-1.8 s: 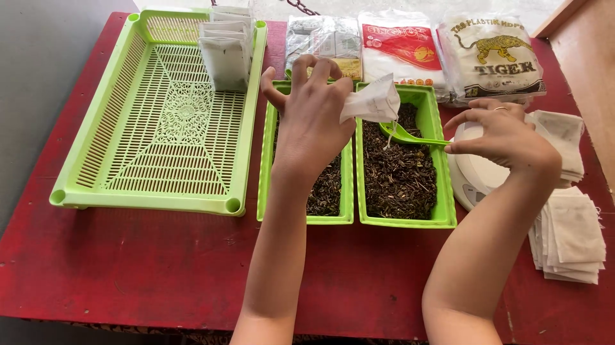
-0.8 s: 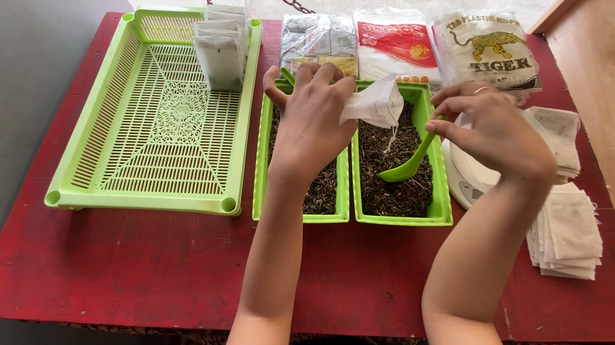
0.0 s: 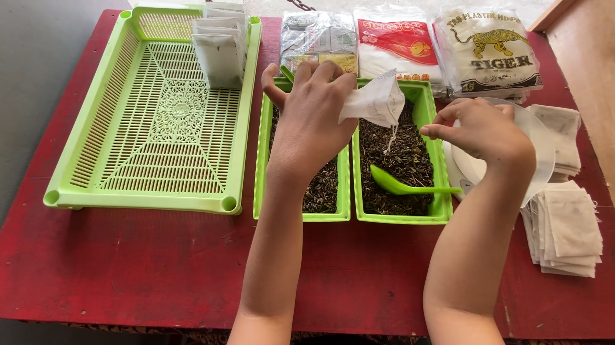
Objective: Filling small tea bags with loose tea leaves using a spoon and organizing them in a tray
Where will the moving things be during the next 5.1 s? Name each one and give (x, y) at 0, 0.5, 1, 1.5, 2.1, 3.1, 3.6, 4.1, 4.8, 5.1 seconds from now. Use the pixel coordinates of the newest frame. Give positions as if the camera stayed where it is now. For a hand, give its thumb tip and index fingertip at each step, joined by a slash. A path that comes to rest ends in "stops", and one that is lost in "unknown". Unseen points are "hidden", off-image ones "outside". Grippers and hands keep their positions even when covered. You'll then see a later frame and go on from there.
white drawstring tea bag: (373, 101) (375, 105) (367, 101) (366, 97) (369, 96) (366, 93) (361, 95) (367, 97) (360, 96) (362, 99)
green plastic spoon: (407, 189) (405, 192) (405, 148) (401, 134) (407, 91) (413, 147) (403, 97) (405, 123) (433, 97) (437, 96)
right hand: (418, 129)/(434, 138) (413, 202)/(428, 195) (418, 148)/(432, 140) (415, 122)/(422, 118) (429, 83)/(435, 81) (423, 137)/(428, 137) (407, 104)/(415, 93) (410, 110)/(413, 116) (467, 69)/(470, 72) (463, 71)/(470, 73)

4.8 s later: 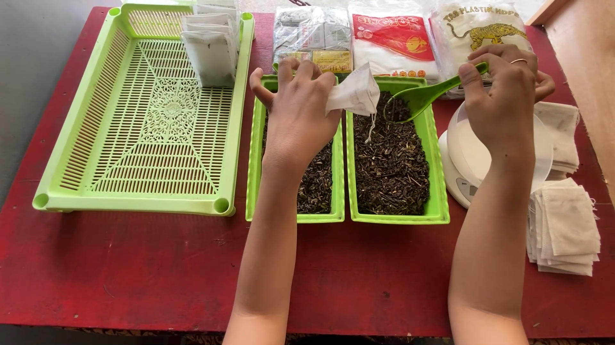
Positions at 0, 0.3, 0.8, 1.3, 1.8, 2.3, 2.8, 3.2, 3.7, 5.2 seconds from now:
white drawstring tea bag: (353, 94) (355, 96) (357, 97) (359, 100) (360, 116) (371, 111) (354, 92) (343, 88) (356, 91) (417, 44)
green plastic spoon: (429, 94) (433, 93) (399, 106) (414, 108) (447, 94) (426, 86) (471, 51) (411, 122) (405, 134) (405, 134)
left hand: (337, 109)/(334, 95) (338, 110)/(335, 98) (337, 112)/(337, 103) (337, 112)/(340, 103) (335, 128)/(336, 125) (375, 131)/(365, 117) (359, 106)/(351, 97) (351, 99)/(337, 92) (367, 97)/(356, 91) (373, 105)/(371, 105)
right hand: (463, 65)/(466, 68) (459, 67)/(465, 69) (406, 99)/(409, 98) (436, 77)/(440, 88) (504, 56)/(493, 71) (468, 77)/(465, 80) (550, 51)/(530, 57) (426, 94)/(443, 98) (400, 118)/(405, 100) (402, 103)/(403, 86)

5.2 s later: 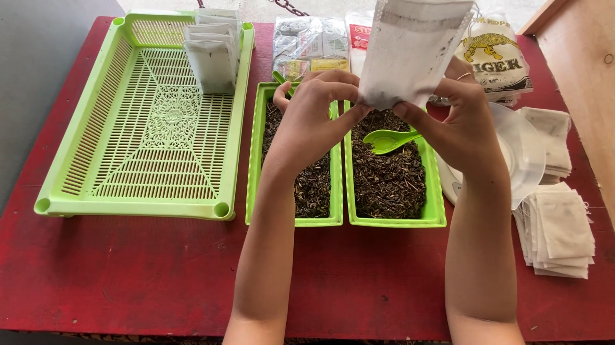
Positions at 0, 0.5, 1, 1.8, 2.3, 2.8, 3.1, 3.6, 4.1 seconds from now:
white drawstring tea bag: (411, 53) (400, 66) (396, 85) (397, 123) (391, 127) (375, 123) (377, 106) (380, 117) (379, 116)
left hand: (370, 110)/(368, 111) (382, 113)/(364, 105) (390, 117)/(376, 101) (391, 111)/(385, 108) (392, 111)/(386, 111) (377, 107)/(373, 109) (385, 112)/(354, 84) (373, 100)/(365, 95) (380, 104)/(367, 97)
right hand: (397, 109)/(398, 93) (385, 121)/(384, 93) (405, 95)/(407, 85) (403, 115)/(404, 110) (400, 113)/(407, 107) (388, 108)/(390, 105) (397, 98)/(409, 101) (443, 73)/(408, 92) (395, 101)/(409, 100)

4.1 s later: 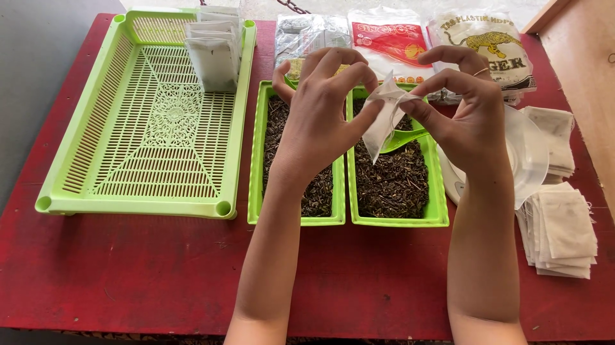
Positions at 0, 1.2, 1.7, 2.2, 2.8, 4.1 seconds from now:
white drawstring tea bag: (382, 115) (379, 119) (370, 106) (371, 107) stops
green plastic spoon: (407, 136) (407, 136) (407, 136) (402, 137) (395, 126) (413, 127)
left hand: (384, 103)/(371, 96) (386, 146)/(385, 123) (343, 129)/(346, 109) (346, 125)/(347, 110) (347, 122)/(347, 107) (350, 126)/(349, 111)
right hand: (399, 100)/(413, 99) (402, 120)/(407, 110) (430, 108)/(427, 86) (434, 125)/(443, 136) (408, 109)/(409, 102) (425, 103)/(425, 109)

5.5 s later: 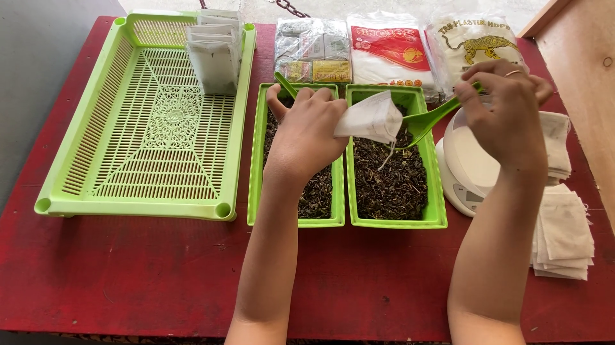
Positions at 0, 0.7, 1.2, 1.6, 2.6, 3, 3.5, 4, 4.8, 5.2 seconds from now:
white drawstring tea bag: (368, 120) (375, 133) (379, 123) (368, 105) (378, 102) (392, 105) (392, 97) (410, 74) (396, 76) (392, 72)
green plastic spoon: (430, 119) (443, 107) (440, 95) (503, 67) (404, 152) stops
left hand: (338, 131)/(342, 128) (367, 161)/(344, 161) (380, 150)/(357, 154) (373, 135)/(351, 139) (379, 126)/(363, 124) (381, 142)/(384, 95) (387, 138)/(380, 123) (376, 120)/(375, 118) (395, 123)/(367, 124) (387, 122)/(376, 120)
right hand: (458, 83)/(459, 97) (492, 74)/(492, 90) (500, 106)/(480, 94) (592, 67)/(555, 74) (390, 136)/(397, 102) (417, 94)/(424, 89) (433, 93)/(436, 77) (404, 116)/(406, 104) (388, 134)/(394, 120) (390, 122)/(391, 104)

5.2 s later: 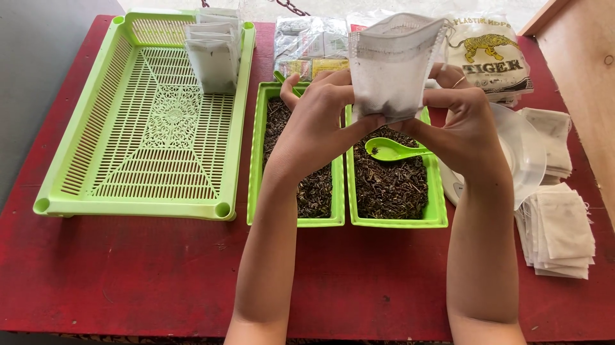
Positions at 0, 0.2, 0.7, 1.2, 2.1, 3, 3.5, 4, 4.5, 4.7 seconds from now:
white drawstring tea bag: (392, 70) (402, 79) (400, 95) (409, 78) (414, 84) (382, 105) (377, 108) (383, 103) (492, 122) (529, 128)
left hand: (386, 121)/(376, 119) (382, 127)/(377, 117) (391, 118)/(379, 114) (392, 115)/(371, 123) (390, 113)/(381, 119) (357, 109)/(350, 116) (355, 104)/(351, 105) (361, 101)/(357, 96) (464, 112)/(462, 117) (505, 111)/(498, 120)
right hand: (390, 121)/(390, 102) (394, 134)/(396, 83) (401, 118)/(397, 99) (418, 103)/(410, 82) (403, 113)/(403, 105) (401, 94)/(406, 95) (393, 107)/(399, 98) (406, 98)/(407, 93) (522, 116)/(529, 115) (566, 124)/(568, 124)

